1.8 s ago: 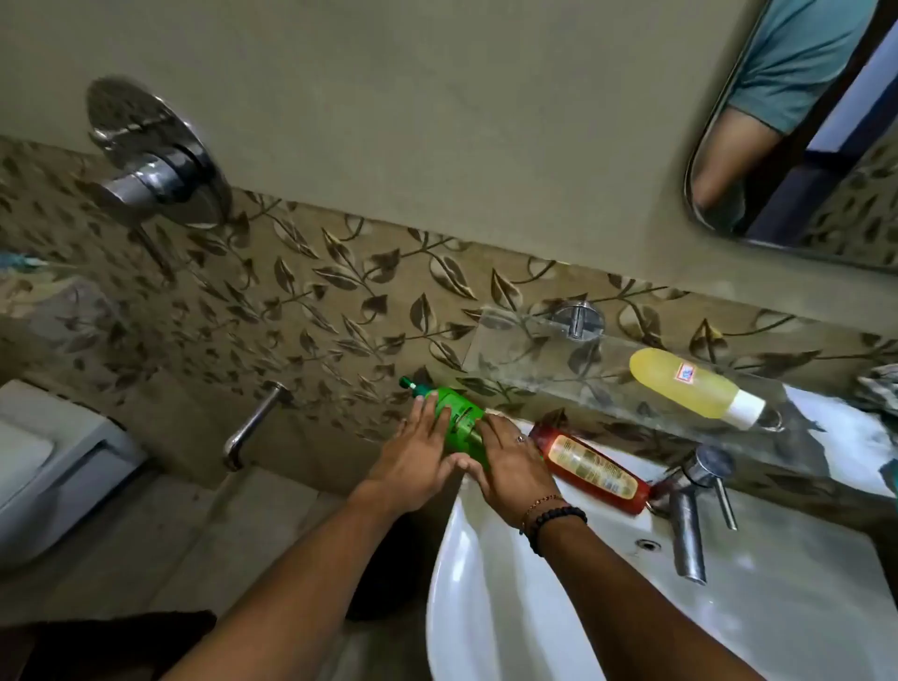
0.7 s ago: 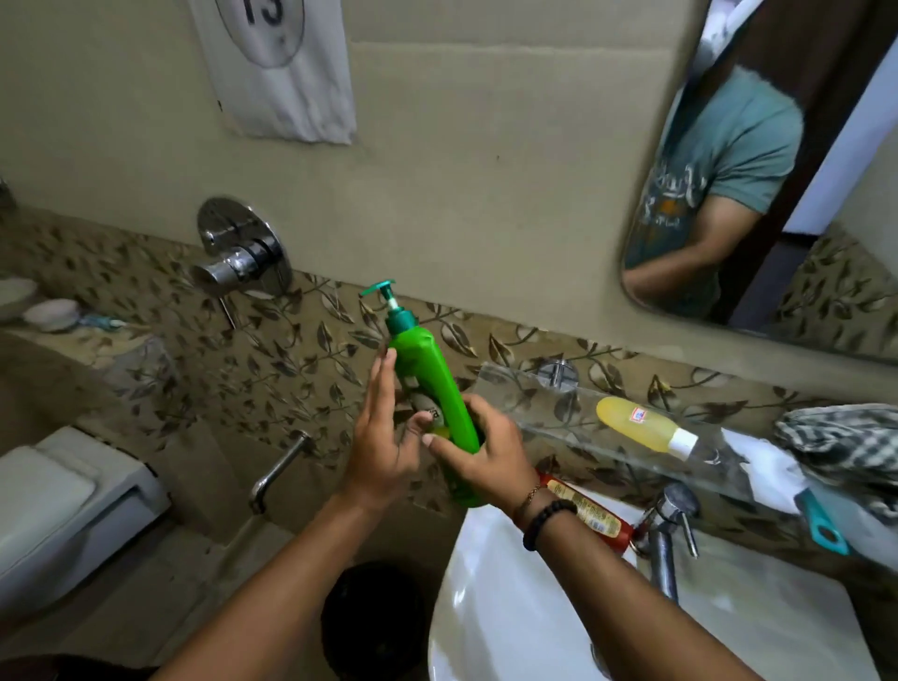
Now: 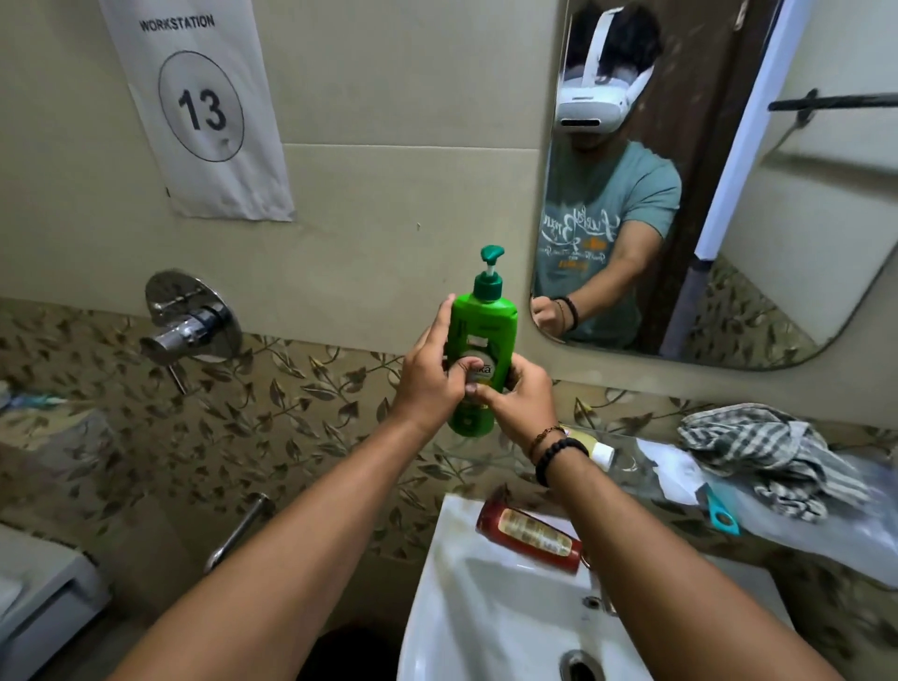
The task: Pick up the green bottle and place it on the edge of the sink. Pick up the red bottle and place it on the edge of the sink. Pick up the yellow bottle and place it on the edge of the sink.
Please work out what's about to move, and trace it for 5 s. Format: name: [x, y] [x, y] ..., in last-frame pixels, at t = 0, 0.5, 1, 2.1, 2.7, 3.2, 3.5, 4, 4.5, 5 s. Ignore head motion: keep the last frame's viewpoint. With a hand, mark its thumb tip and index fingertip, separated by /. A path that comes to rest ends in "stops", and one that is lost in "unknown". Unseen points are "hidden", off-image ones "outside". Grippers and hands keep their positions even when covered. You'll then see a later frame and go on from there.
red bottle: [530, 532] [530, 532] [530, 532] [521, 543] [523, 474] [555, 398] [558, 395] [563, 393] [569, 404] [569, 404]
yellow bottle with white cap: [585, 445] [585, 445] [585, 445] [585, 445] [585, 445] [585, 445] [585, 445] [585, 445] [578, 434] [612, 421]
left hand: [469, 356]/[446, 291] [466, 366]/[440, 308] [480, 460]/[475, 442] [491, 552]/[508, 516] [510, 485]/[464, 425] [535, 403]/[515, 355] [537, 418]/[525, 398] [547, 428]/[528, 421] [579, 449]/[572, 447] [617, 460]/[608, 439]
right hand: [467, 392]/[477, 363] [463, 397]/[474, 370] [496, 444]/[509, 419] [547, 562]/[534, 528] [516, 522]/[528, 488] [537, 438]/[539, 405] [541, 429]/[543, 399] [550, 445]/[558, 398] [564, 436]/[585, 433] [596, 435]/[613, 434]

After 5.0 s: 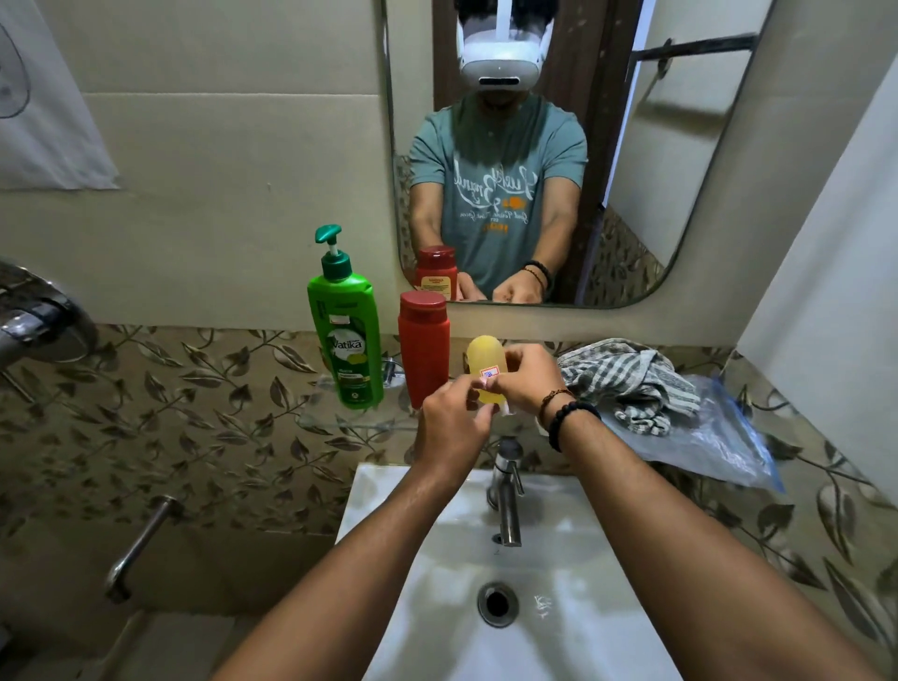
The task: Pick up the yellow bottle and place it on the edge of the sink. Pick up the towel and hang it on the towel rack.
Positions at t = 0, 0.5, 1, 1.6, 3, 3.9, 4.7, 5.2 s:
yellow bottle with white cap: [487, 369] [495, 380] [495, 380] [490, 388] stops
checkered towel: [629, 382] [629, 382] [629, 382] [604, 380] [813, 270] outside outside outside
left hand: [493, 405]/[485, 387] [494, 406]/[484, 408] [501, 406]/[488, 415] [572, 364]/[564, 369] [803, 127]/[785, 135] unknown
right hand: [477, 385]/[494, 382] [484, 404]/[497, 373] [506, 401]/[510, 365] [598, 357]/[592, 354] outside unknown

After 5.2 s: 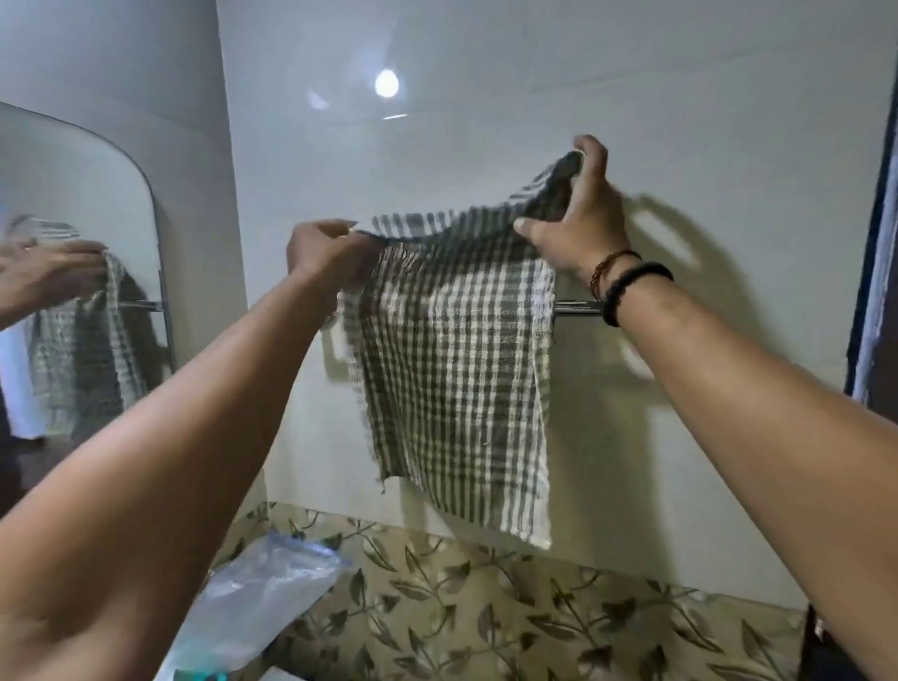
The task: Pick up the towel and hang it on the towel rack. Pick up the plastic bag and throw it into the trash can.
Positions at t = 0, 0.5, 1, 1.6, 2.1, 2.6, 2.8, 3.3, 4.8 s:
checkered towel: [456, 365] [419, 403] [430, 407] [455, 412] [456, 406] [462, 408] [459, 411] [372, 404] [372, 404]
left hand: [387, 244]/[373, 240] [382, 293]/[382, 300] [332, 295]/[353, 298] [335, 291]/[347, 289] [334, 291]/[331, 294] [333, 299]/[345, 298] [320, 297]/[333, 299] [319, 254]/[310, 265] [158, 655]/[159, 613]
right hand: [518, 219]/[574, 144] [493, 287]/[519, 308] [516, 310]/[509, 304] [554, 288]/[552, 299] [504, 317]/[505, 310] [513, 300]/[519, 305] [514, 298]/[524, 303] [382, 250]/[407, 247] [182, 628]/[136, 625]

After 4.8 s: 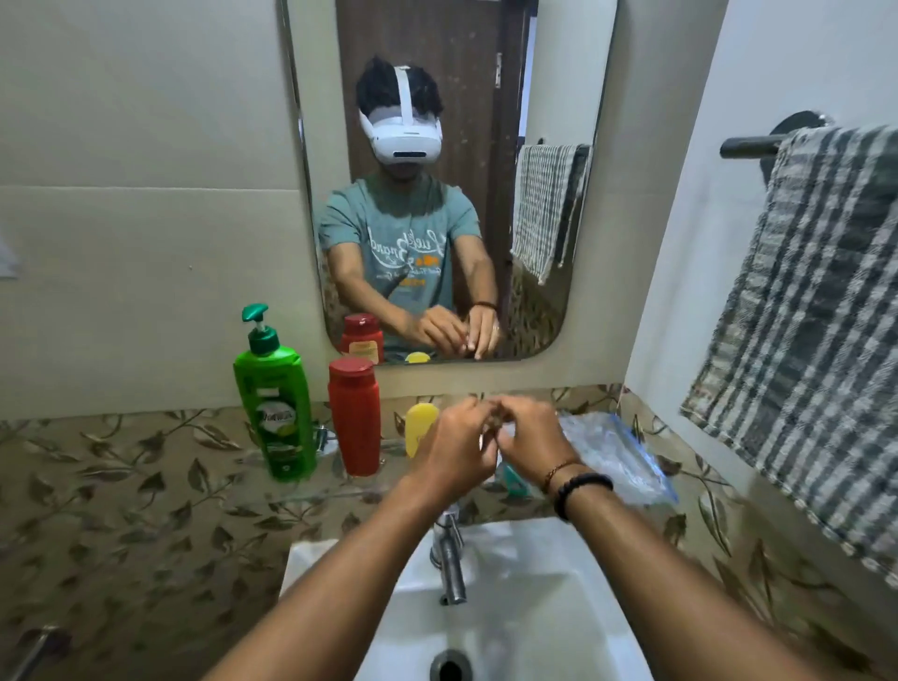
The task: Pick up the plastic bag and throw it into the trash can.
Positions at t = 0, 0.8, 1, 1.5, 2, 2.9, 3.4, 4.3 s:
clear plastic zip bag: [615, 455] [615, 455] [615, 455] [612, 455] [608, 442] [389, 376] [120, 594] outside
crumpled white tissue: hidden [481, 448] [480, 455] [489, 416] [508, 411] [358, 293] [48, 570] outside
left hand: [488, 437]/[499, 411] [463, 461]/[472, 444] [476, 466]/[484, 437] [487, 419]/[485, 414] [507, 414]/[508, 410] [362, 306]/[372, 277] [51, 556]/[30, 533] outside
right hand: [508, 432]/[486, 408] [472, 458]/[484, 436] [487, 450]/[484, 454] [493, 429]/[533, 434] [538, 387]/[547, 407] [353, 304]/[344, 293] [72, 563]/[68, 542] [150, 663]/[145, 655]

